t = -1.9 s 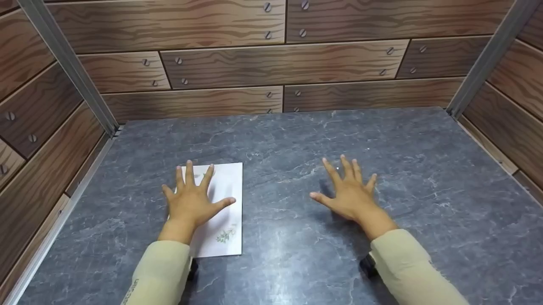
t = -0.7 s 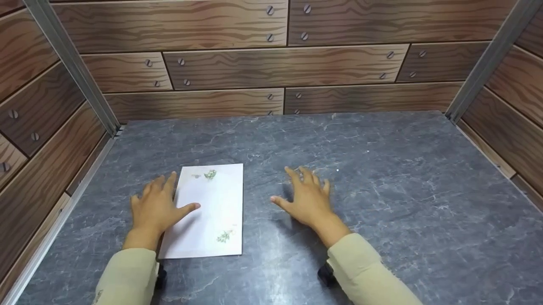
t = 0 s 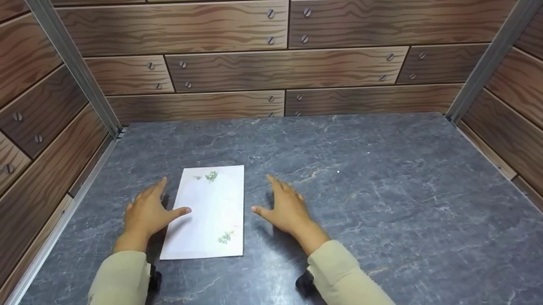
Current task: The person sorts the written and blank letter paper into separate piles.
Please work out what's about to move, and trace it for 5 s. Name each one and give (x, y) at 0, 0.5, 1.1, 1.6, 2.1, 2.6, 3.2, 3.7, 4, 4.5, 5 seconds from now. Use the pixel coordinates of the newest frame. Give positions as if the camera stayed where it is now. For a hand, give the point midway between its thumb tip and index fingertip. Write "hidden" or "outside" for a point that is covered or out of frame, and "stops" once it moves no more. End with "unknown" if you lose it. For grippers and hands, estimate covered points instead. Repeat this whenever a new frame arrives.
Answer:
white letter paper with green floral print: (208, 210) (208, 210) (208, 210) (208, 210) (208, 210) (208, 210) (208, 209) (206, 208) (206, 206) (210, 202) (221, 200)
right hand: (269, 193) (260, 197) (252, 202) (250, 203) (249, 205) (248, 205) (249, 202) (251, 203) (250, 204) (254, 203) (265, 200)

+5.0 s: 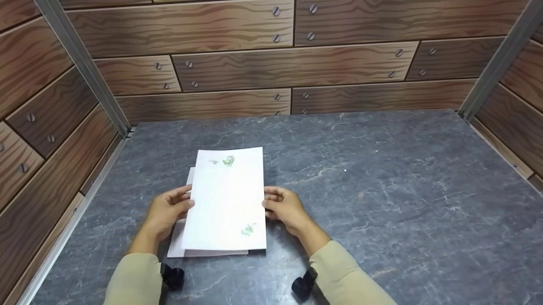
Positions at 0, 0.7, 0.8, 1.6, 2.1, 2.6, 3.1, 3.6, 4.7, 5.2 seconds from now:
white letter paper with green floral print: (227, 198) (253, 197) (257, 197) (283, 200) (287, 202) (290, 205) (292, 206) stops
left hand: (204, 196) (228, 195) (232, 195) (257, 197) (262, 202) (265, 203) (266, 203) (266, 203) (249, 183) (231, 184)
right hand: (271, 199) (295, 198) (298, 198) (322, 200) (328, 201) (330, 201) (332, 201) (334, 202) (314, 180) (297, 181)

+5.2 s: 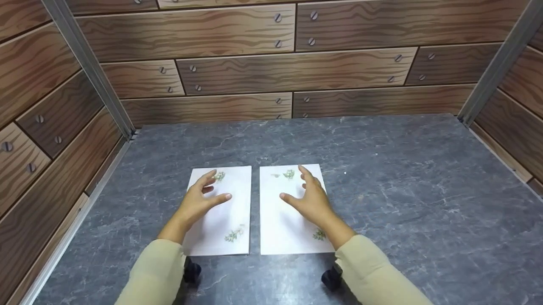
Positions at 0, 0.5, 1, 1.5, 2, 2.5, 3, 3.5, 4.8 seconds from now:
white letter paper with green floral print: (216, 209) (216, 209) (216, 209) (216, 209) (216, 209) (216, 209) (216, 209) (215, 210) (236, 201)
left hand: (233, 185) (215, 190) (200, 194) (193, 197) (192, 200) (194, 201) (193, 199) (193, 202) (212, 197)
right hand: (298, 182) (284, 186) (273, 190) (263, 194) (258, 200) (257, 203) (256, 202) (258, 200) (278, 196)

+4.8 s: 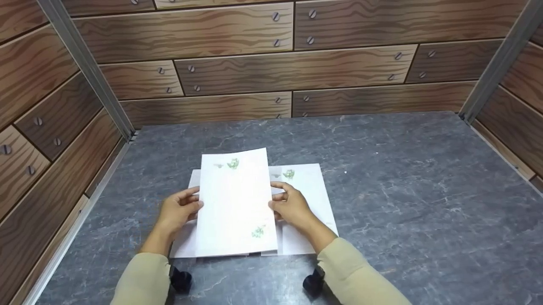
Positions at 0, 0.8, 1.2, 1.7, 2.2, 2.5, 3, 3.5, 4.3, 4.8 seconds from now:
white letter paper with green floral print: (236, 202) (266, 202) (277, 203) (289, 203) (294, 205) stops
left hand: (212, 198) (241, 197) (252, 197) (263, 197) (268, 199) (267, 200) (266, 199) (264, 198) (245, 188) (221, 189)
right hand: (278, 196) (306, 196) (318, 197) (329, 198) (333, 200) (335, 200) (337, 200) (338, 197) (326, 185) (309, 183)

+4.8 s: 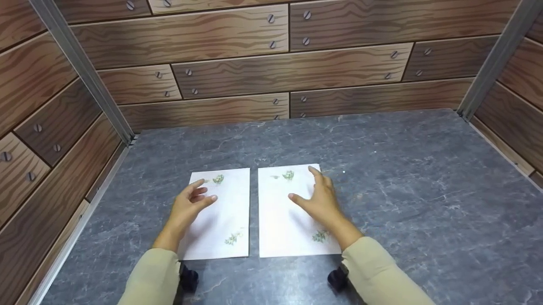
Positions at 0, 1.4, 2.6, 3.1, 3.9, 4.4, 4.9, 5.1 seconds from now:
white letter paper with green floral print: (215, 212) (215, 212) (215, 213) (215, 213) (219, 205) (232, 200) (250, 201) (259, 202)
left hand: (220, 191) (190, 202) (190, 203) (192, 206) (196, 200) (209, 194) (227, 197) (234, 197)
right hand: (307, 183) (258, 201) (255, 206) (257, 204) (262, 201) (274, 196) (291, 197) (299, 198)

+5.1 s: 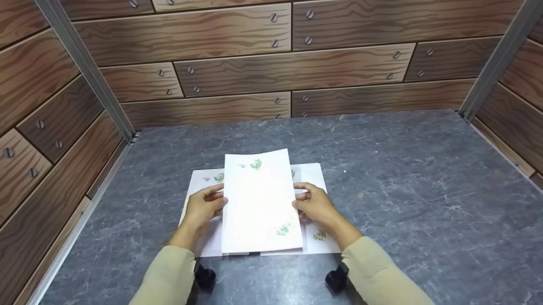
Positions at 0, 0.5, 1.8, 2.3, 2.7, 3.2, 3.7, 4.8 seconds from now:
white letter paper with green floral print: (260, 201) (274, 202) (293, 207) stops
left hand: (235, 196) (249, 196) (266, 199) (266, 200) (265, 196) (255, 187) (233, 184) (195, 194)
right hand: (300, 197) (314, 198) (331, 201) (335, 201) (336, 197) (333, 186) (318, 182) (277, 188)

